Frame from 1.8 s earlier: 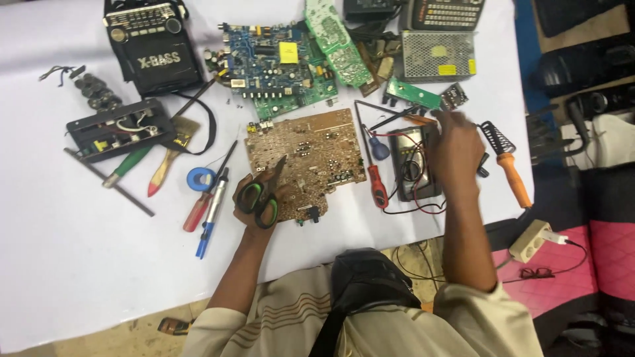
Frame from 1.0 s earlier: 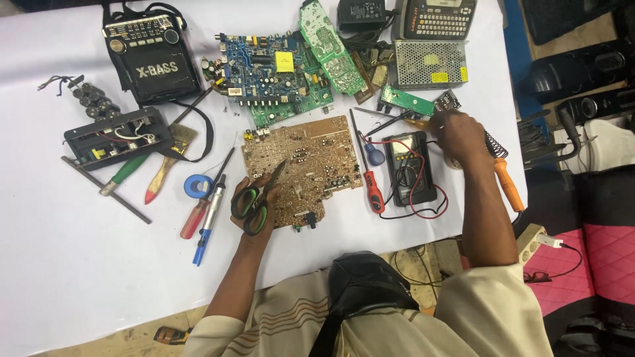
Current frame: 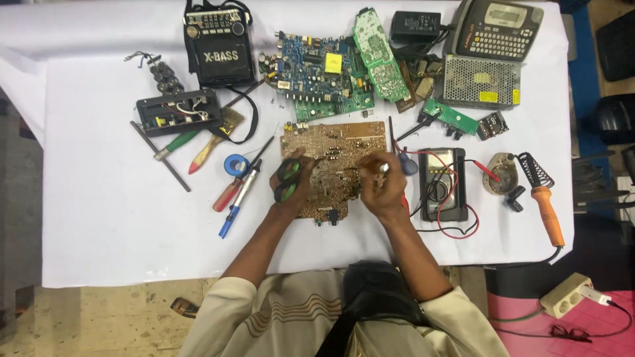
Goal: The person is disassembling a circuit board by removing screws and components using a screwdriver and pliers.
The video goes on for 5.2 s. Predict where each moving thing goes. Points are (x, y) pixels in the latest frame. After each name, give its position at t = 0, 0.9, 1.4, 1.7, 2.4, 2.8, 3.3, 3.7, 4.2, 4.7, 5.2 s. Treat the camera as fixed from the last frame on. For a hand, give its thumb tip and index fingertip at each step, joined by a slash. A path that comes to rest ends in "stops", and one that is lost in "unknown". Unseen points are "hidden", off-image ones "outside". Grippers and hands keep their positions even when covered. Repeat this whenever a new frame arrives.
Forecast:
green and black handled scissors: (293, 177) (298, 194) (299, 195) (299, 194) (301, 193) (304, 197) (305, 206) (307, 210) (299, 203) (294, 205) (296, 200)
amber-handled screwdriver: (375, 170) (376, 157) (390, 168) (385, 175) (387, 164) (384, 165) (383, 163) (384, 161) stops
left hand: (312, 167)/(305, 156) (322, 170)/(321, 167) (320, 173)/(320, 171) (319, 172)/(321, 170) (326, 171)/(319, 169) (329, 172)/(318, 173) (328, 176)/(326, 175) (325, 179)/(323, 170) (322, 175)/(325, 169) (322, 179)/(325, 165) (317, 175)/(325, 164)
right hand: (360, 165)/(366, 156) (358, 167)/(372, 150) (391, 169)/(386, 153) (384, 180)/(383, 166) (384, 171)/(394, 161) (381, 169)/(391, 158) (381, 166)/(390, 155) stops

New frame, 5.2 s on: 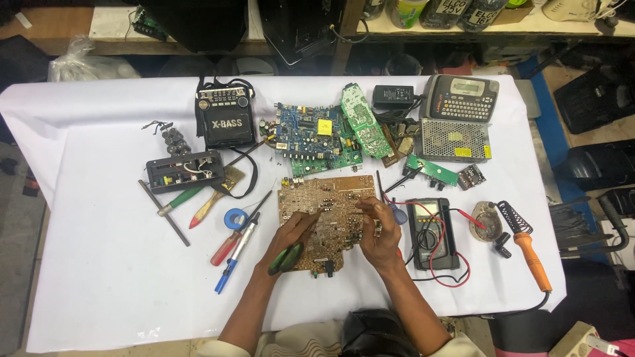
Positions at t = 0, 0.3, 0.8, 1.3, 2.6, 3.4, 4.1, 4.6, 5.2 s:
right hand: (369, 216)/(376, 203) (370, 215)/(379, 201) (371, 213)/(381, 199) (372, 212)/(380, 195) (375, 215)/(382, 195) (375, 214)/(382, 198) (375, 212)/(386, 192) (382, 212)/(393, 194) (383, 214)/(390, 196)

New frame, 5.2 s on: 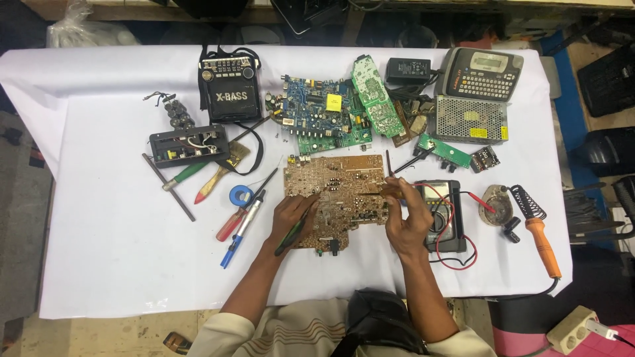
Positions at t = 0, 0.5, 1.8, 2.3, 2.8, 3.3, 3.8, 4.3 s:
right hand: (392, 195)/(401, 176) (394, 192)/(402, 176) (388, 193)/(395, 179) (388, 195)/(395, 181) (385, 194)/(390, 180) stops

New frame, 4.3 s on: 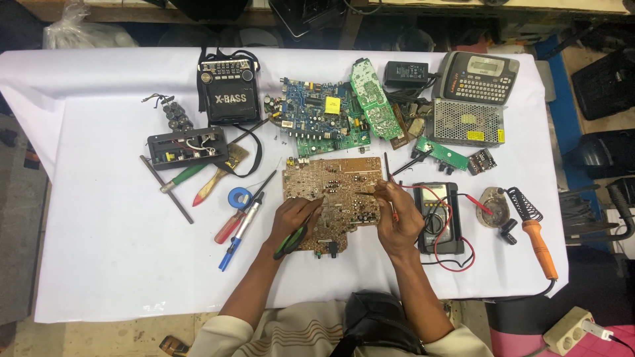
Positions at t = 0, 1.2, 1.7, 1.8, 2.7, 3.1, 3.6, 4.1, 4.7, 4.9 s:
right hand: (383, 196)/(388, 183) (374, 198)/(379, 186) (376, 198)/(380, 187) (376, 198)/(380, 187) (376, 198)/(380, 187) (374, 198)/(377, 187) stops

